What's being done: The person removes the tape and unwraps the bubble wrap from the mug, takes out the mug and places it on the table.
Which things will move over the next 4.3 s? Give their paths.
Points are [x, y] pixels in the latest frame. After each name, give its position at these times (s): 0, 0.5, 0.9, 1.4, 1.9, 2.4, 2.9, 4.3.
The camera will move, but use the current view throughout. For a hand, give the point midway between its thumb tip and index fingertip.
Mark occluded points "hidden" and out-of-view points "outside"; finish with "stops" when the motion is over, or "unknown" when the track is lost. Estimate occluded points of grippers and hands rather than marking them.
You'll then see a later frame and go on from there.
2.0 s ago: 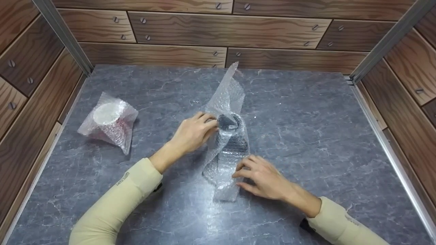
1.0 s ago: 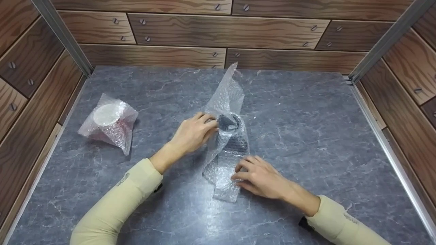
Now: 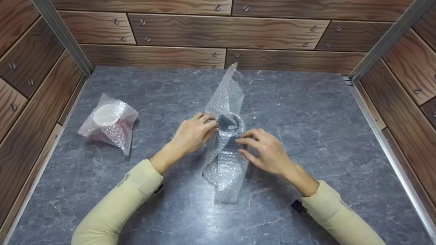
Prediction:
left hand: [224, 131] [225, 130] [225, 131] [233, 136] [237, 139] [237, 140] [235, 139] [223, 135]
right hand: [243, 150] [244, 140] stops

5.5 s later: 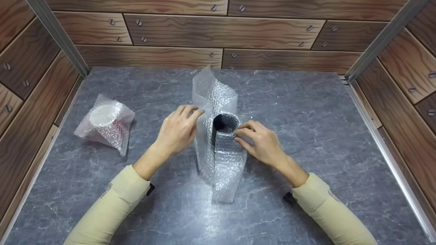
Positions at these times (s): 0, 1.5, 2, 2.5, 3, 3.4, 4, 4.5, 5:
clear bubble wrap sheet: [218, 137] [212, 135] stops
left hand: [204, 121] [189, 125] [184, 129] [178, 133] [179, 135] [180, 137] [194, 134] [212, 133] [223, 132]

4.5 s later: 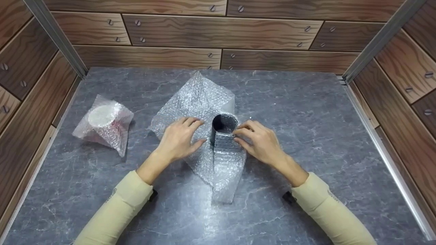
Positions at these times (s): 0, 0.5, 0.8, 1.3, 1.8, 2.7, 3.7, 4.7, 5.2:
left hand: [212, 133] [222, 133] stops
right hand: [240, 140] [240, 140] [240, 140] [237, 138] [229, 139] [226, 140] [231, 140] [241, 142] [248, 143]

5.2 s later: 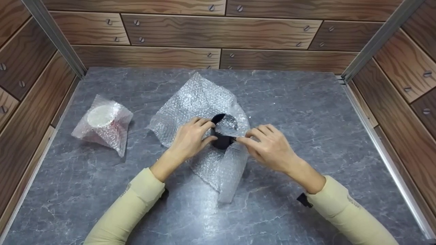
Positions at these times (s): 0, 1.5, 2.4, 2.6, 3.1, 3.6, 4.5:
clear bubble wrap sheet: [211, 135] [217, 137] [220, 138] stops
right hand: [247, 142] [275, 143] [281, 147] [281, 146] [283, 148] [285, 152] [280, 156]

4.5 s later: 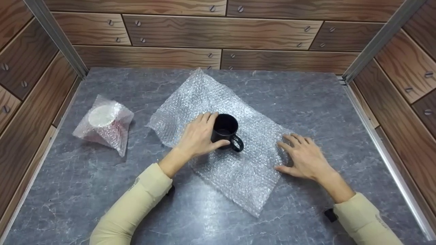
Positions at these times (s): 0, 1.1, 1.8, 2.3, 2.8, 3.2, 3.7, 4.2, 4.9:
black mug: [225, 131] [225, 132] [225, 131] [220, 132] [207, 135] [193, 138] [166, 149] [138, 169] [120, 187]
clear bubble wrap sheet: [223, 139] [223, 140] [224, 140] [224, 140] [230, 138] [236, 136] stops
left hand: [229, 130] [230, 133] [231, 132] [227, 133] [213, 137] [200, 141] [175, 151] [148, 170] [131, 187]

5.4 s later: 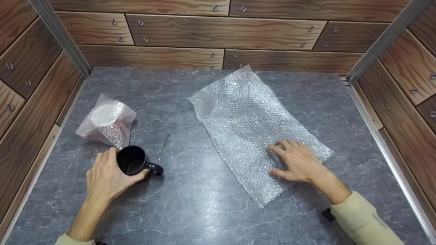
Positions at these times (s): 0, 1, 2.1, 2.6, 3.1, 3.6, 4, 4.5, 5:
black mug: [133, 163] [113, 191] [113, 191] [99, 210] [89, 219] [81, 229] stops
clear bubble wrap sheet: [255, 133] [258, 133] [280, 126] stops
left hand: [142, 166] [125, 192] [124, 193] [112, 211] [102, 218] [79, 211] [62, 199] [51, 183] [53, 170]
right hand: [272, 160] [266, 160] [281, 154] stops

